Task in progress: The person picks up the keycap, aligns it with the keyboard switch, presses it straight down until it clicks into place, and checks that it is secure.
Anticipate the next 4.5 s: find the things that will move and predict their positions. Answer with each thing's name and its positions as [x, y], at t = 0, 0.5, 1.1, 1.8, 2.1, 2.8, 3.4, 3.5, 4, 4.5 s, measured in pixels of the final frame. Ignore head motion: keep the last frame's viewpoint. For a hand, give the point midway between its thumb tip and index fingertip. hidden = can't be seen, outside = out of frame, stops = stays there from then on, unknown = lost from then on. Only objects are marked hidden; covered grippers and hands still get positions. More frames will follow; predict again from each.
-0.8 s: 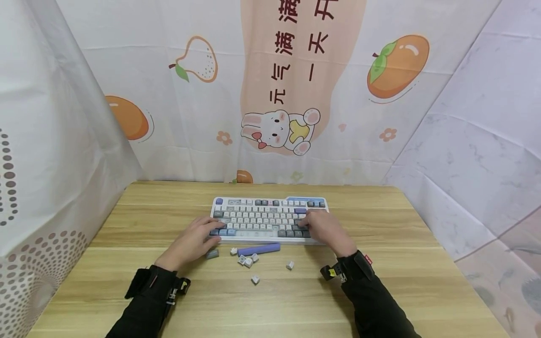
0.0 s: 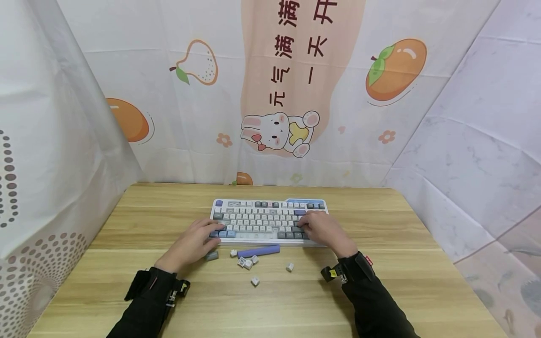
left hand: [225, 235] [226, 235] [226, 235] [229, 236] [236, 239] [251, 255] [252, 262] [252, 262] [252, 259] [258, 257]
right hand: [305, 229] [304, 229] [304, 228] [291, 233] [285, 240] [280, 250] [280, 255] [280, 257] [278, 261] [280, 255]

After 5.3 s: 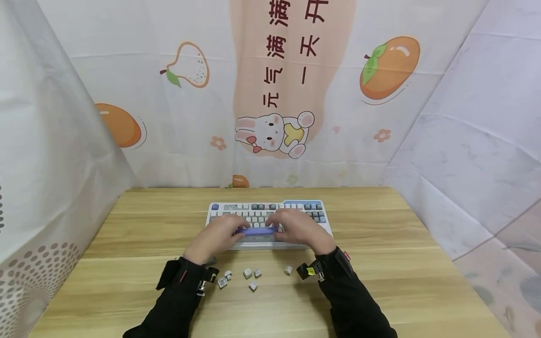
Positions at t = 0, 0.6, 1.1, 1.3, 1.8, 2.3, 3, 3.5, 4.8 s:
left hand: [251, 234] [250, 239] [248, 241] [247, 243] [250, 249] [251, 248] [239, 233] unknown
right hand: [274, 232] [271, 239] [270, 240] [271, 240] [272, 245] [273, 245] [283, 248] [280, 255] [254, 287]

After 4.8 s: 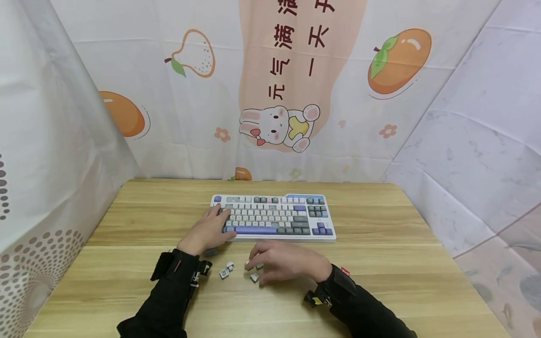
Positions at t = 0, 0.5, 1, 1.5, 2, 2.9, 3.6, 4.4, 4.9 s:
small white keycap: [254, 278] [258, 276] [259, 271] stops
small white keycap: [260, 266] hidden hidden hidden [266, 260] [267, 256] stops
right hand: [256, 280] [259, 284] [260, 277] [261, 270] [266, 268] [268, 262] [269, 263] [271, 261] [286, 257]

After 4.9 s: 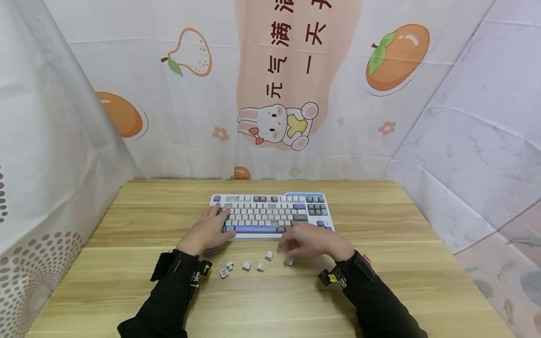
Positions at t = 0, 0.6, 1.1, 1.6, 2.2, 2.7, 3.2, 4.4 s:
small white keycap: [289, 262] [286, 254] [285, 254] [282, 253] [276, 245] [275, 223] [275, 222] hidden
right hand: [286, 256] [290, 261] [288, 261] [286, 258] [279, 249] [277, 227] stops

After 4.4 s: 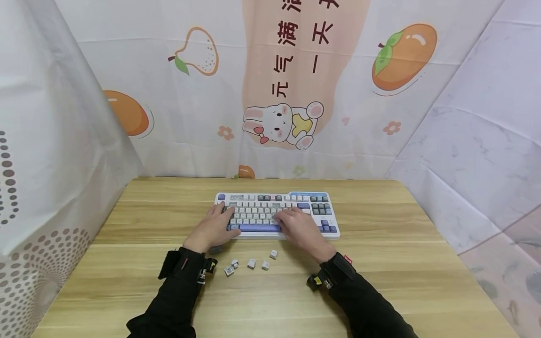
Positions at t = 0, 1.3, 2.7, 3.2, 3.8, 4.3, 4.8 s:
small white keycap: [252, 264] [252, 264] hidden hidden hidden hidden [269, 253]
small white keycap: [235, 264] [235, 264] hidden hidden hidden hidden [264, 241]
right hand: [282, 222] [284, 228] [248, 276] [260, 265] [264, 261] [267, 258] [272, 258]

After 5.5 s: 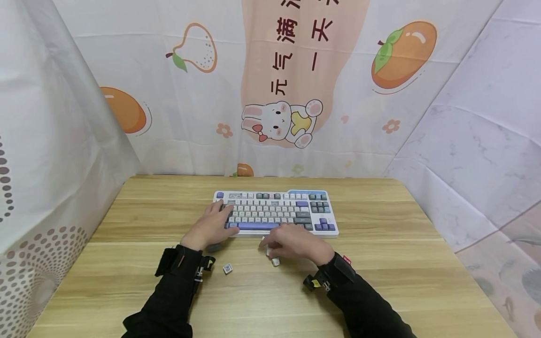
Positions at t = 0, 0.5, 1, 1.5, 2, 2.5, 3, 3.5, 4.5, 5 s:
small white keycap: [227, 269] [227, 269] [227, 269] [231, 260] [234, 253] [241, 249] stops
right hand: [269, 256] [269, 257] [271, 255] [278, 240] [292, 225] [295, 221] stops

